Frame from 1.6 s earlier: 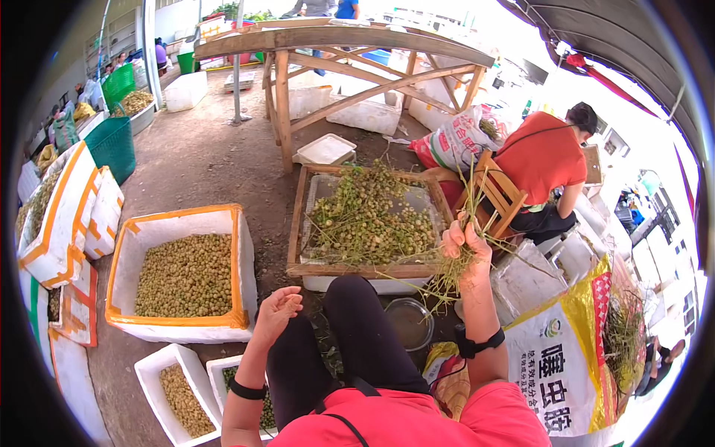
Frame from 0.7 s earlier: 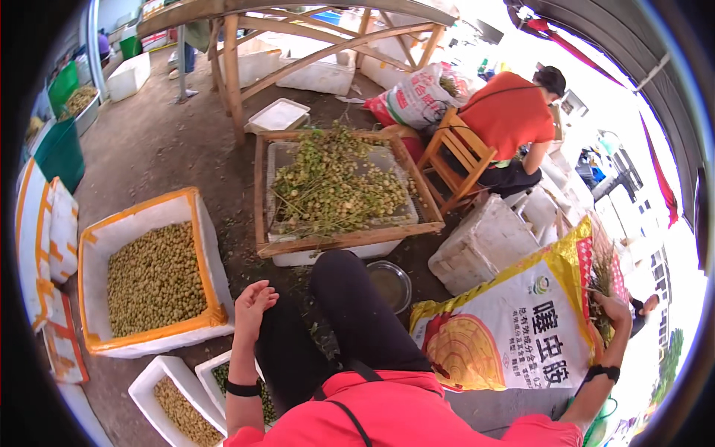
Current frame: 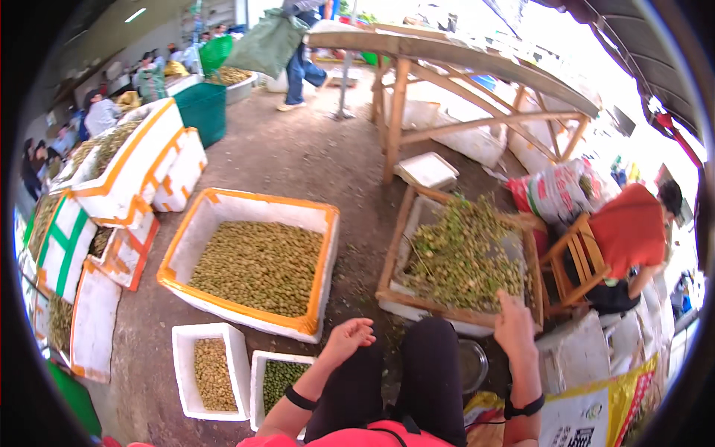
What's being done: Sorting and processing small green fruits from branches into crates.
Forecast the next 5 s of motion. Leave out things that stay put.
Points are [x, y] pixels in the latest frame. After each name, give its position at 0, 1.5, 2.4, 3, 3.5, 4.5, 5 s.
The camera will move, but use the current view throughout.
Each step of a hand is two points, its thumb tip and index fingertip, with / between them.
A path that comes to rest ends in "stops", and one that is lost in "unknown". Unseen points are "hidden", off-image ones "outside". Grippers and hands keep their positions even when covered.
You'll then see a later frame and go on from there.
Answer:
bunch of fruit branches: hidden [514, 249] [444, 337] [435, 363] [427, 366] [421, 341] [404, 362]
small green fruit: hidden hidden [417, 332] [341, 322] [275, 293] hidden hidden
left hand: [368, 329]/[370, 324] [402, 311]/[402, 303] [408, 323]/[413, 316] [333, 326]/[340, 313] [272, 297]/[271, 283] [355, 333]/[361, 324] [266, 374]/[274, 369]
right hand: [504, 315]/[504, 296] [523, 239]/[522, 240] [443, 308]/[438, 306] [430, 335]/[424, 333] [420, 338]/[414, 336] [414, 329]/[411, 330] [395, 342]/[387, 341]

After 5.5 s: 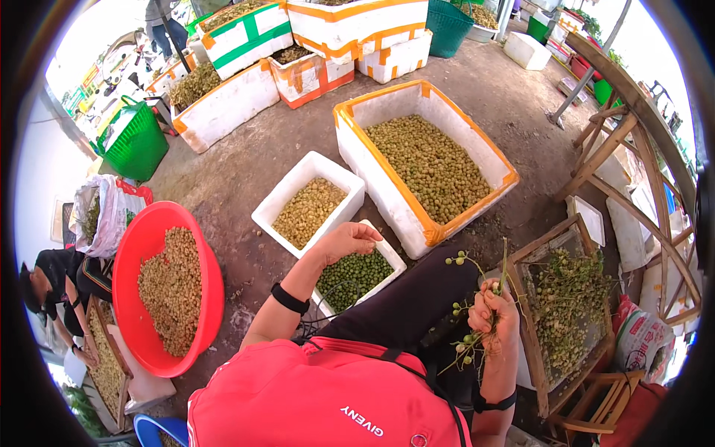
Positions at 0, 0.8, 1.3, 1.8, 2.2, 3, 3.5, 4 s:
left hand: [373, 245]/[379, 241] [477, 251]/[487, 249] [470, 252]/[480, 253] [465, 252]/[471, 252] [453, 255]/[461, 250] [451, 264]/[456, 265] [452, 257]/[455, 253] [404, 221]/[412, 218]
right hand: [490, 294]/[488, 289] [503, 286]/[500, 282] [498, 291]/[499, 293] [501, 293]/[506, 305] [495, 294]/[498, 308] [488, 297]/[485, 293] [493, 297]/[491, 292] [507, 293]/[505, 289]

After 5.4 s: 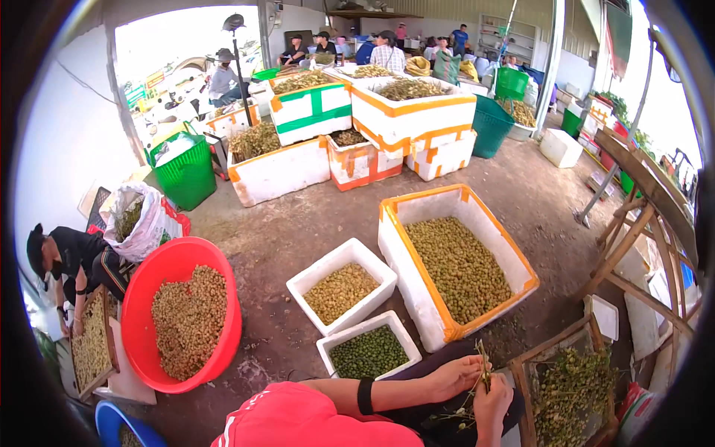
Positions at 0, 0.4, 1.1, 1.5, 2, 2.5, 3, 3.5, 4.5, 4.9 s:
bunch of fruit branches: [478, 386] [479, 383] [502, 401] [500, 416] [496, 419] [498, 419] [499, 419] [501, 418] [516, 409] [515, 414]
few yellow-green fruits: hidden hidden [442, 338] [435, 332] [441, 302] hidden hidden hidden hidden hidden
left hand: [478, 361]/[488, 361] [470, 373]/[475, 369] [439, 327]/[454, 327] [427, 314]/[446, 317] [440, 297]/[446, 288] [461, 277]/[467, 274] [466, 271]/[468, 271] [413, 312]/[421, 311] [481, 400]/[490, 398] [489, 388]/[494, 387]
right hand: [482, 378]/[486, 381] [480, 381]/[485, 381] [519, 387]/[512, 385] [529, 408]/[525, 397] [520, 407]/[514, 403] [524, 410]/[514, 404] [521, 405]/[514, 399] [526, 403]/[519, 398] [547, 398]/[538, 392] [534, 414]/[530, 405]

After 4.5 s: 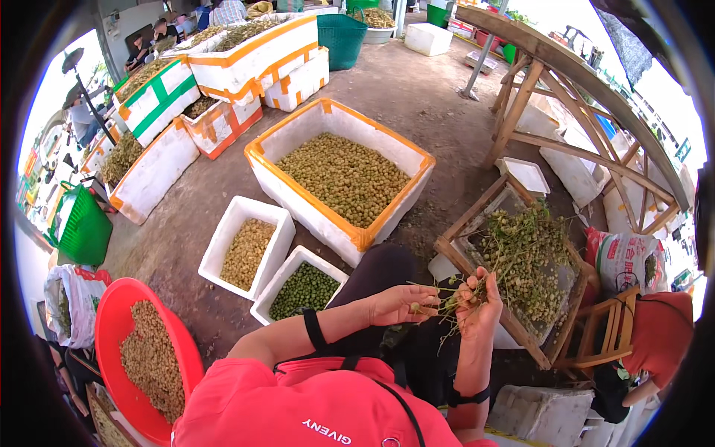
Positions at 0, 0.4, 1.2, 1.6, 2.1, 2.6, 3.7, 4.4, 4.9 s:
bunch of fruit branches: [467, 297] [469, 302] [430, 310] [430, 311] [417, 310] [456, 319] [463, 294] [458, 311] [456, 314]
left hand: [425, 299]/[436, 293] [427, 284]/[433, 281] [429, 295]/[437, 292] [426, 293]/[438, 289] [420, 292]/[428, 289] [374, 239]/[392, 243] [436, 267]/[443, 263] [432, 279]/[440, 279] [418, 290]/[428, 289]
right hand: [496, 275]/[483, 271] [490, 297]/[481, 288] [432, 302]/[419, 299] [425, 307]/[412, 304] [425, 309]/[415, 307] [449, 297]/[444, 302] [477, 268]/[474, 264] [468, 277]/[468, 274] [465, 277]/[463, 275]

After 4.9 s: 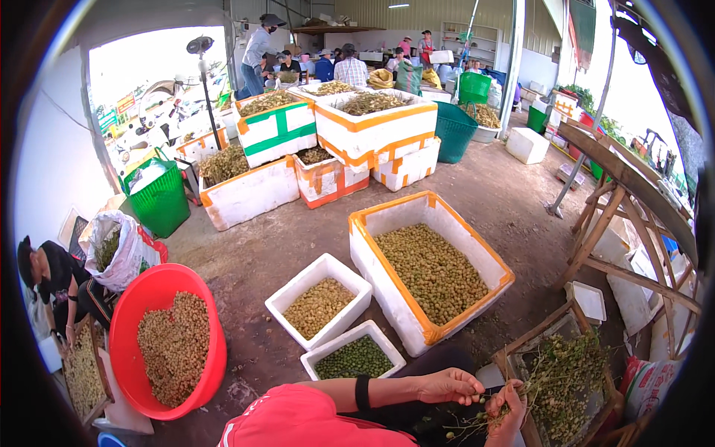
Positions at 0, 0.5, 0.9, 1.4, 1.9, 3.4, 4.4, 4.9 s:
bunch of fruit branches: [494, 415] [487, 413] [493, 419] [491, 433] [491, 438] [503, 430] [483, 410] [510, 418]
left hand: [471, 388]/[479, 389] [470, 393]/[475, 393] [467, 400]/[469, 403] [466, 395]/[460, 397] [390, 332]/[392, 338] [448, 422]/[458, 423] [479, 393]/[489, 393] [476, 400]/[482, 397]
right hand: [513, 386]/[512, 383] [498, 390]/[496, 389] [499, 403]/[491, 402] [505, 413]/[502, 412] [516, 415]/[515, 411] [535, 408]/[534, 406] [481, 405]/[494, 391] [520, 402]/[531, 387]

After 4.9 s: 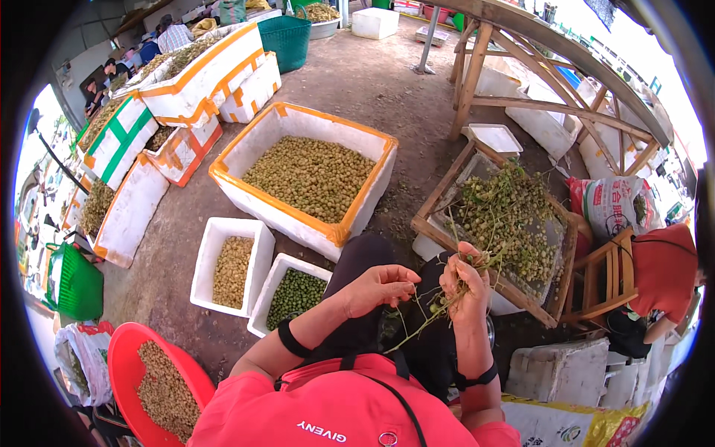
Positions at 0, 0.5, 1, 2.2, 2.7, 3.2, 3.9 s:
bunch of fruit branches: [458, 288] [449, 288] [458, 286] [427, 294] [432, 287] [424, 283] [421, 282]
few small green fruits: hidden hidden hidden [404, 279] [353, 250] hidden hidden
left hand: [408, 285]/[415, 278] [425, 309]/[428, 304] [402, 276]/[406, 274] [397, 274]/[405, 270] [333, 225]/[363, 226] [339, 257]/[339, 250] [418, 282]/[416, 275]
right hand: [459, 267]/[462, 246] [461, 259]/[463, 247] [482, 254]/[478, 246] [418, 276]/[416, 279] [450, 265]/[431, 258] [451, 252]/[422, 250] [440, 260]/[418, 252]

